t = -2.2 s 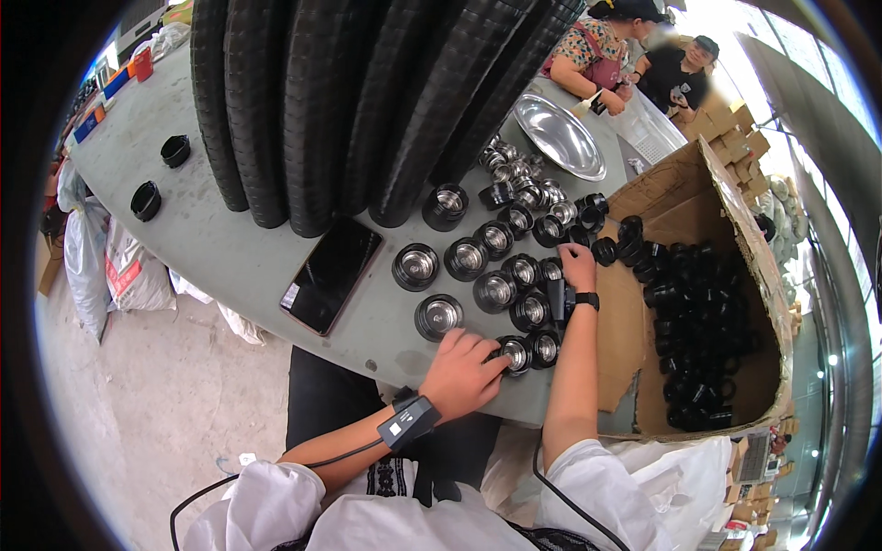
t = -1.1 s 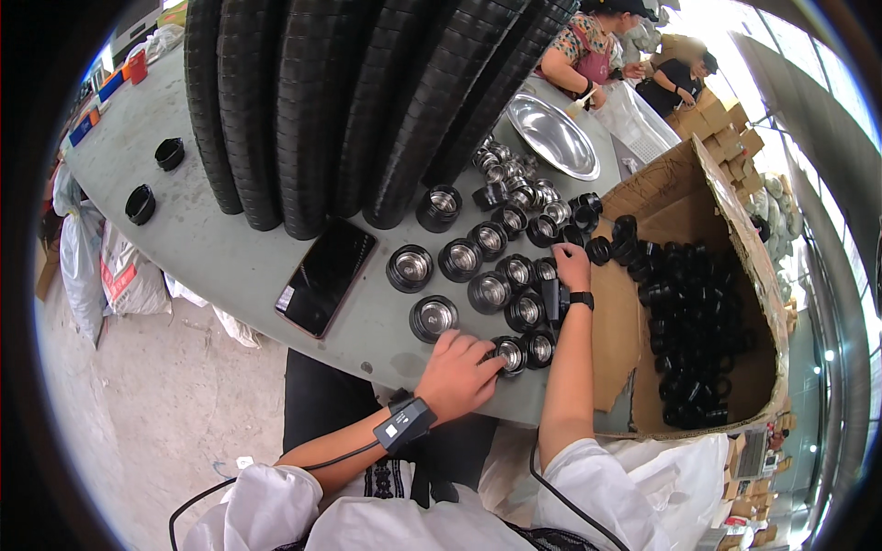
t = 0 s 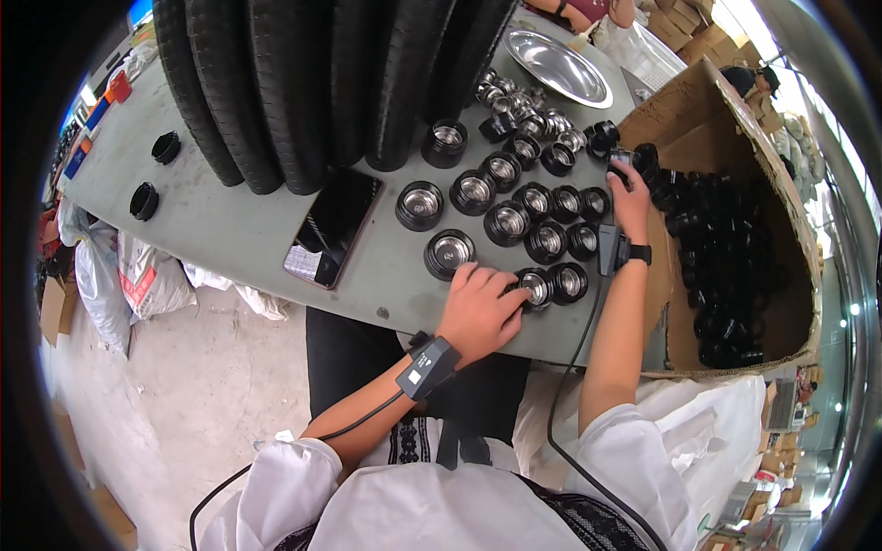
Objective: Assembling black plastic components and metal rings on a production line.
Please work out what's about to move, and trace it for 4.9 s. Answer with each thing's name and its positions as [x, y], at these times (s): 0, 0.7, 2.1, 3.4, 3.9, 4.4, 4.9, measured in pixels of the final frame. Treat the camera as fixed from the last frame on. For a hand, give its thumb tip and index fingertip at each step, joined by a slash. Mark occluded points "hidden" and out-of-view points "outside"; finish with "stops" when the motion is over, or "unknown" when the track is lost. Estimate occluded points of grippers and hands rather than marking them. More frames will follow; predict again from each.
black plastic ring: [622, 165] [619, 277] [576, 276] [575, 256] [577, 272] [581, 270] [587, 279]
shiny metal insert: hidden hidden hidden hidden hidden [588, 180] [597, 272]
left hand: [515, 312]/[528, 293] [515, 313]/[528, 294] [507, 145]/[511, 131] [482, 48]/[473, 56] [515, 121]/[509, 100] [603, 181]/[596, 174] [598, 277]/[600, 260]
right hand: [610, 173]/[612, 161] [635, 280]/[634, 271] [601, 279]/[593, 276] [598, 258]/[590, 252] [606, 274]/[598, 268] stops

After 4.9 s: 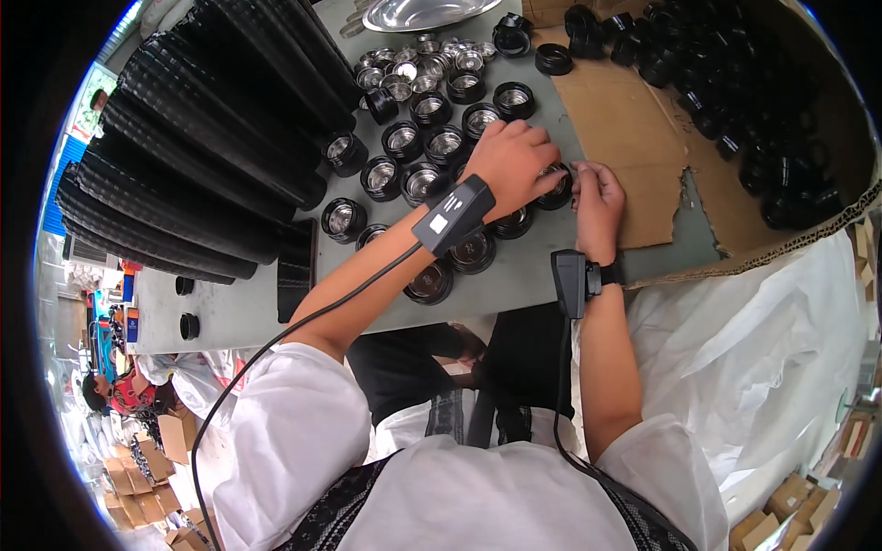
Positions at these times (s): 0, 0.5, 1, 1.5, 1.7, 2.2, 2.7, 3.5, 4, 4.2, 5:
black plastic ring: [554, 187] [561, 179] [562, 171] [407, 247] [428, 273] [430, 275] [380, 229] [337, 193] [355, 144] [380, 141] [373, 151]
shiny metal insert: [555, 175] [560, 176] [496, 198] [406, 235] [430, 271] [431, 274] [379, 229] [334, 191] [353, 141] [379, 137] [370, 147]
black cap with metal insert: [429, 281] [429, 281] [429, 281] [429, 281] [429, 281] [418, 296] [370, 252] [331, 210] [351, 162] [374, 160] [362, 167]
black cap with metal insert: [373, 240] [373, 240] [373, 240] [373, 240] [373, 240] [373, 240] [383, 259] [342, 217] [362, 169] [381, 169] [374, 174]
black cap with metal insert: [343, 219] [343, 219] [343, 219] [343, 219] [343, 219] [343, 219] [343, 219] [350, 225] [370, 176] [386, 177] [381, 181]
left hand: [559, 180]/[553, 160] [558, 206]/[547, 190] [553, 193]/[549, 180] [421, 266]/[404, 243] [446, 304]/[433, 290] [452, 297]/[434, 265] [399, 254]/[365, 218] [367, 219]/[302, 192] [391, 172]/[324, 143] [411, 182]/[366, 150] [401, 184]/[347, 161]
right hand: [582, 168]/[571, 168] [581, 164]/[571, 163] [591, 163]/[582, 162] [592, 162]/[582, 159] [592, 161]/[583, 158] [592, 161]/[582, 158] [593, 162]/[584, 158] [595, 164]/[585, 160] [597, 165]/[587, 161] [596, 164]/[587, 161] [585, 171]/[577, 172]

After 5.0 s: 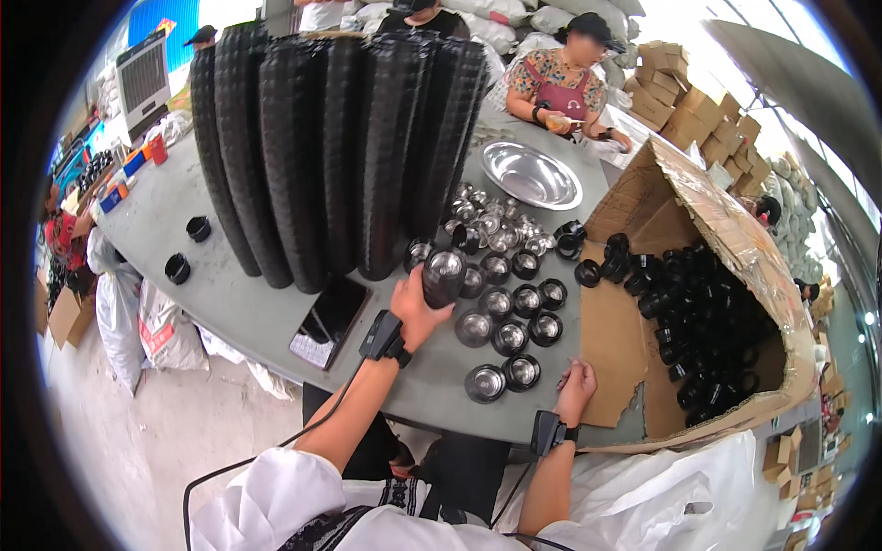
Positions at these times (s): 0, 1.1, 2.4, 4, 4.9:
black plastic ring: [444, 269] [437, 210] [426, 206] stops
shiny metal insert: [444, 264] [435, 204] [427, 202] stops
left hand: [450, 308]/[425, 264] [448, 256]/[413, 228] [449, 268]/[438, 244] [518, 380]/[527, 393] [509, 240]/[505, 240]

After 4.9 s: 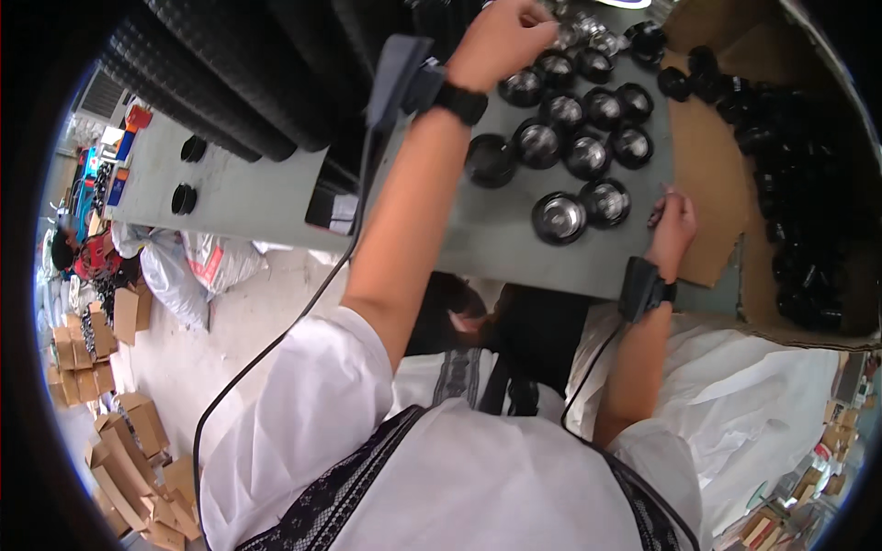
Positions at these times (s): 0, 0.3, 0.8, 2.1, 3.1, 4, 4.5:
black plastic ring: [489, 160] [489, 160] [484, 158] [564, 217] [593, 169] [619, 195] [619, 195]
shiny metal insert: hidden [533, 32] [485, 160] [564, 216] [590, 166] [620, 193] [620, 193]
black cap with metal insert: [560, 218] [560, 218] [560, 218] [556, 233] [586, 183] [605, 204] [605, 204]
black cap with metal insert: [536, 143] [536, 143] [536, 143] [536, 143] [582, 195] [598, 210] [598, 210]
left hand: [555, 32]/[549, 33] [529, 51]/[521, 50] [491, 184]/[489, 177] [566, 251]/[574, 222] [593, 202]/[589, 142] [555, 129]/[550, 116] [583, 111]/[591, 103]

